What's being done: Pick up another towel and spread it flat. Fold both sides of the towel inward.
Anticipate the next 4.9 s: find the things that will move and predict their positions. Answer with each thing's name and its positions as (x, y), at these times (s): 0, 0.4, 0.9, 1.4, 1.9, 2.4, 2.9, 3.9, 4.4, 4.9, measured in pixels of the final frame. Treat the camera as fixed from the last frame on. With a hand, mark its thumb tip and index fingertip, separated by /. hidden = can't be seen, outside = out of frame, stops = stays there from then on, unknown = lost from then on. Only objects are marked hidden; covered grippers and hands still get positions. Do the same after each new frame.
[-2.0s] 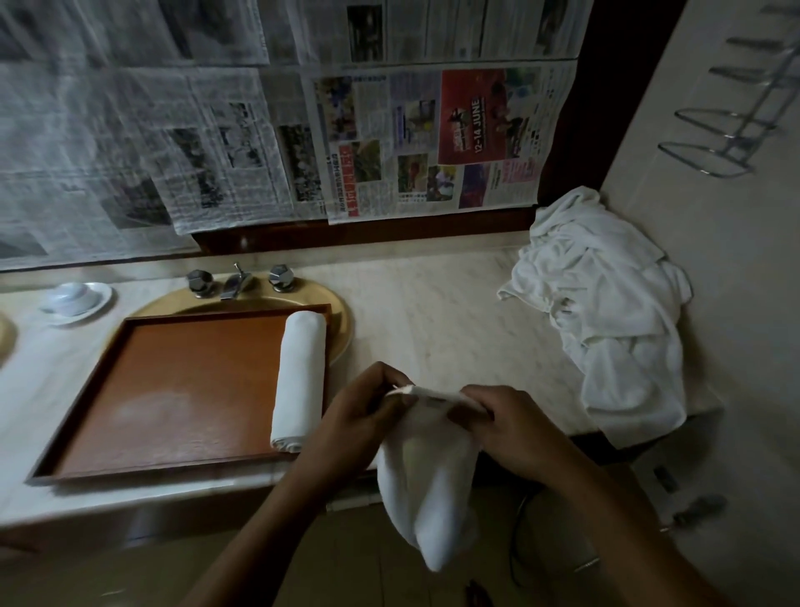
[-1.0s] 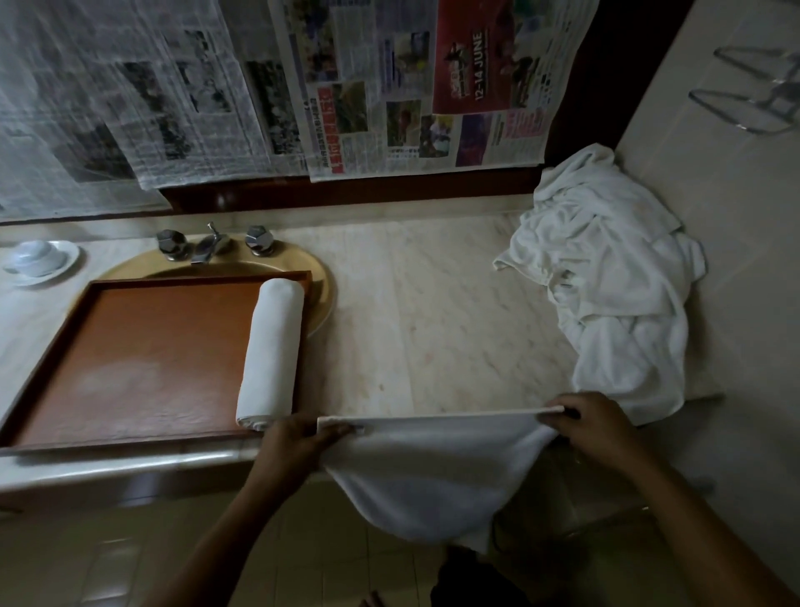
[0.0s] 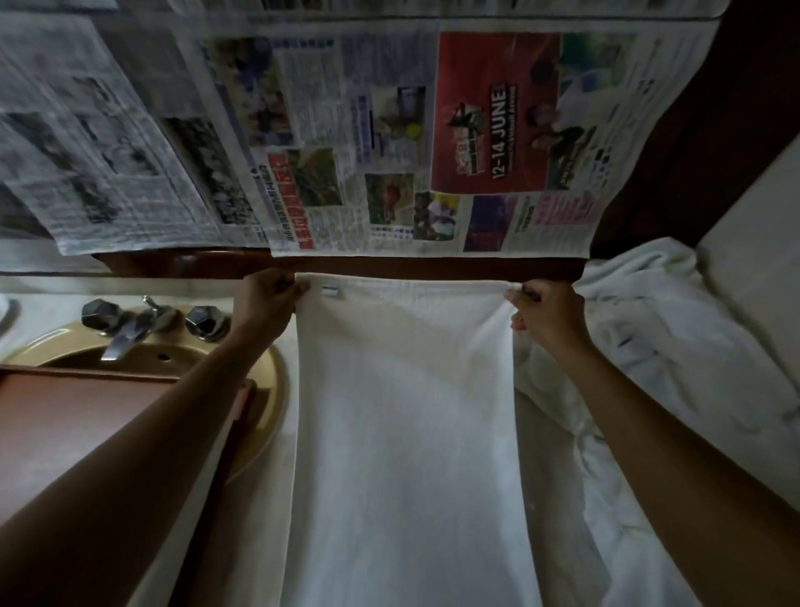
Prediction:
white hand towel: (408, 451) (408, 430) (407, 426) (407, 435) (412, 469) (410, 484) (402, 497) (404, 489) (409, 469) (417, 465)
left hand: (303, 284)/(300, 294) (336, 315)/(324, 297) (356, 324)/(352, 301) (363, 402)/(360, 374) (352, 497)/(349, 457) (370, 604)/(369, 550) (352, 588)/(345, 529) (464, 514)/(459, 487) (510, 484)/(491, 458) (513, 485)/(510, 482)
right hand: (509, 291)/(513, 303) (465, 324)/(479, 312) (449, 322)/(461, 305) (459, 398)/(464, 373) (467, 488)/(470, 453) (456, 591)/(461, 538) (432, 563)/(449, 515) (491, 417)/(485, 406) (477, 328)/(482, 321) (497, 308)/(493, 312)

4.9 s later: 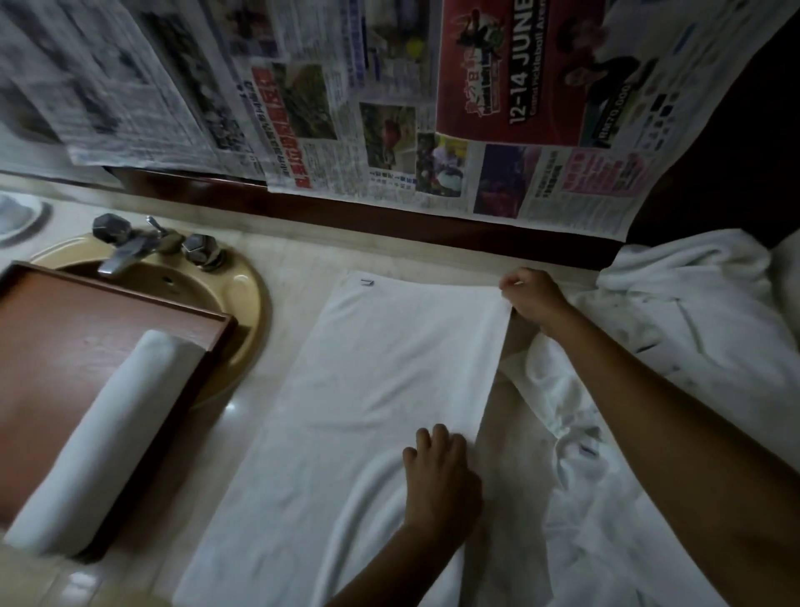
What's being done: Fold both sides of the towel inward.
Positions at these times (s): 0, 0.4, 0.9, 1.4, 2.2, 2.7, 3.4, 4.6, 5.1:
white hand towel: (369, 438) (350, 413) (328, 412) (320, 410) (324, 409) (314, 419) (311, 417) (298, 444) (296, 466)
left hand: (465, 481)/(463, 478) (381, 428)/(392, 446) (298, 418)/(299, 432) (272, 414)/(266, 424) (275, 432)/(269, 436) (274, 428)/(265, 430) (247, 460)/(232, 468) (223, 516)/(215, 534) (184, 582)/(203, 593)
right hand: (502, 286)/(497, 289) (434, 269)/(428, 265) (352, 277)/(359, 282) (347, 275)/(359, 280) (337, 325)/(335, 307) (316, 351)/(319, 325) (323, 352)/(323, 327) (278, 462)/(276, 421) (290, 451)/(276, 421)

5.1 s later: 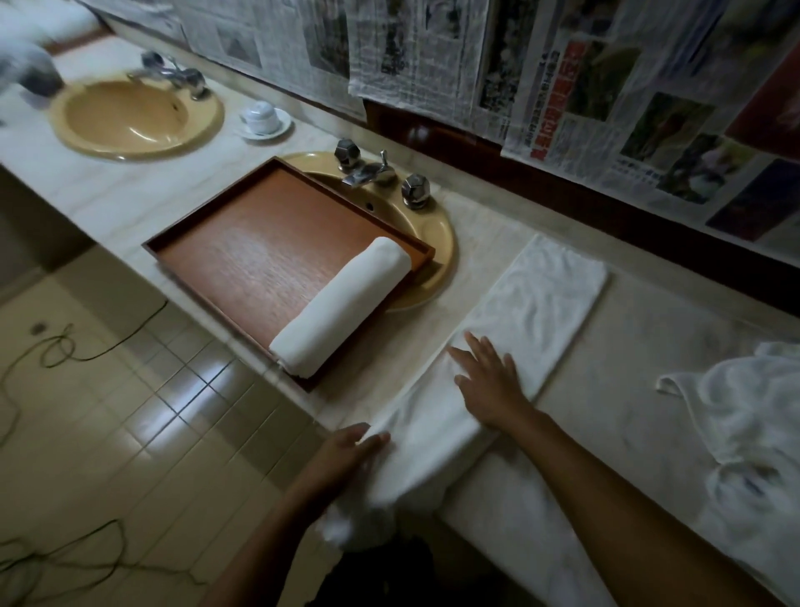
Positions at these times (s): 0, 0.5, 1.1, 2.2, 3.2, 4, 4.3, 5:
white hand towel: (472, 386) (478, 381) (463, 395) (474, 398) (506, 357) (512, 344) (505, 356) (507, 356)
left hand: (386, 430)/(388, 446) (367, 433)/(364, 451) (332, 487)/(333, 497) (390, 446)/(388, 427) (517, 302)/(519, 281) (489, 347)/(503, 323) (519, 309)/(525, 287) (454, 358)/(459, 330)
right hand: (460, 374)/(451, 346) (449, 383)/(448, 351) (418, 421)/(419, 388) (509, 489)/(527, 475) (549, 323)/(571, 307) (516, 357)/(540, 334) (545, 310)/(562, 294) (535, 369)/(559, 351)

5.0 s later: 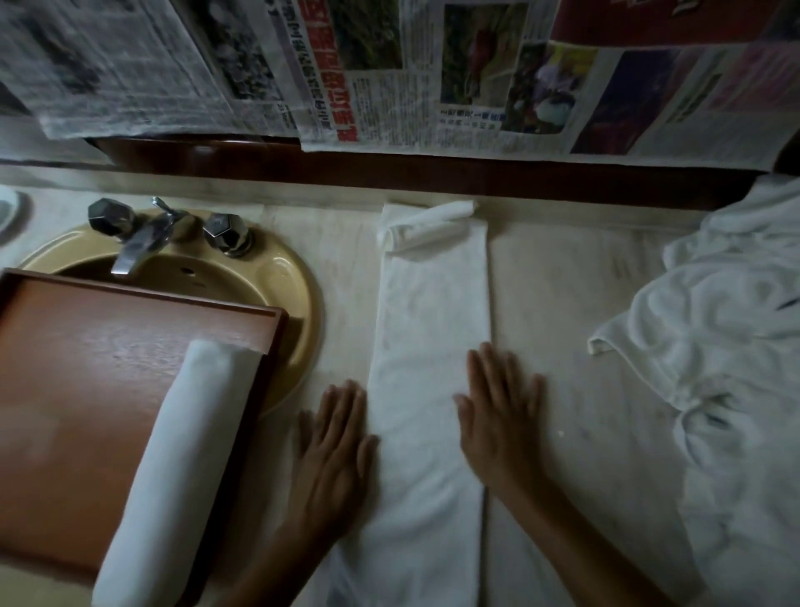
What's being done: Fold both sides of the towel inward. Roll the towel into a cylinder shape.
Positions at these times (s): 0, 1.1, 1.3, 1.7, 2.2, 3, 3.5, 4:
white hand towel: (425, 400) (414, 453) (412, 465) (414, 469) (419, 486) (417, 470) (423, 445) (426, 457)
left hand: (366, 441)/(359, 397) (345, 600)/(333, 601) outside/(328, 598) outside outside outside/(362, 555) (392, 586)/(394, 511) outside
right hand: (462, 398)/(479, 361) outside/(442, 599) outside outside outside outside/(431, 570) (425, 570)/(443, 513) outside

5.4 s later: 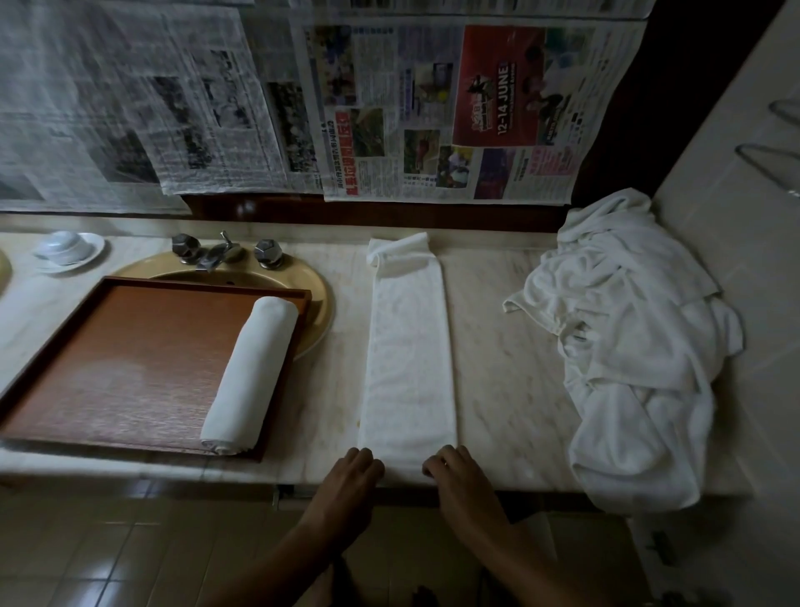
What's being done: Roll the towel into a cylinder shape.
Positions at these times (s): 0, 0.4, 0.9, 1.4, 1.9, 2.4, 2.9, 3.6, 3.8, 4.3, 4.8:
left hand: (366, 508)/(380, 494) (360, 513)/(380, 486) (364, 463)/(373, 453) (365, 455)/(371, 454) (361, 479)/(377, 460) (364, 461)/(362, 454) (386, 487)/(397, 444) (363, 483)/(377, 467) (371, 458)/(376, 452) (375, 459)/(377, 435) (369, 485)/(387, 428)
right hand: (443, 485)/(425, 479) (449, 492)/(423, 474) (444, 463)/(438, 455) (443, 461)/(432, 458) (450, 476)/(425, 453) (443, 456)/(441, 447) (443, 485)/(423, 451) (438, 472)/(428, 457) (442, 458)/(430, 452) (430, 494)/(415, 454) (436, 471)/(417, 435)

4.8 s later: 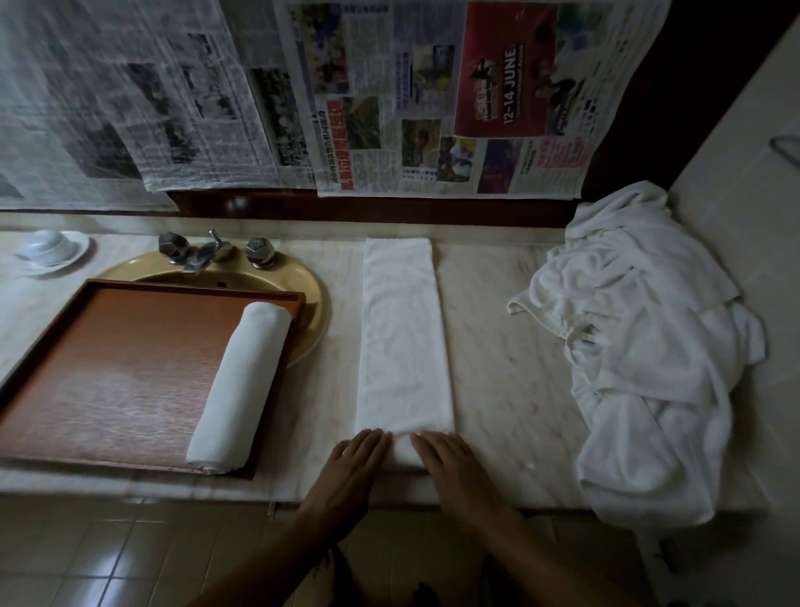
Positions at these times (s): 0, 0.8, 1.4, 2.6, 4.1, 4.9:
white hand towel: (404, 355) (402, 371) (402, 363) (399, 382) (398, 408) (392, 399)
left hand: (366, 501)/(385, 441) (363, 460)/(360, 465) (360, 505)/(384, 437) (366, 533)/(388, 460) (378, 488)/(378, 469) (374, 478)/(376, 463)
right hand: (436, 486)/(417, 448) (427, 477)/(418, 459) (421, 489)/(410, 438) (418, 511)/(407, 460) (377, 319)/(387, 297) (413, 513)/(400, 459)

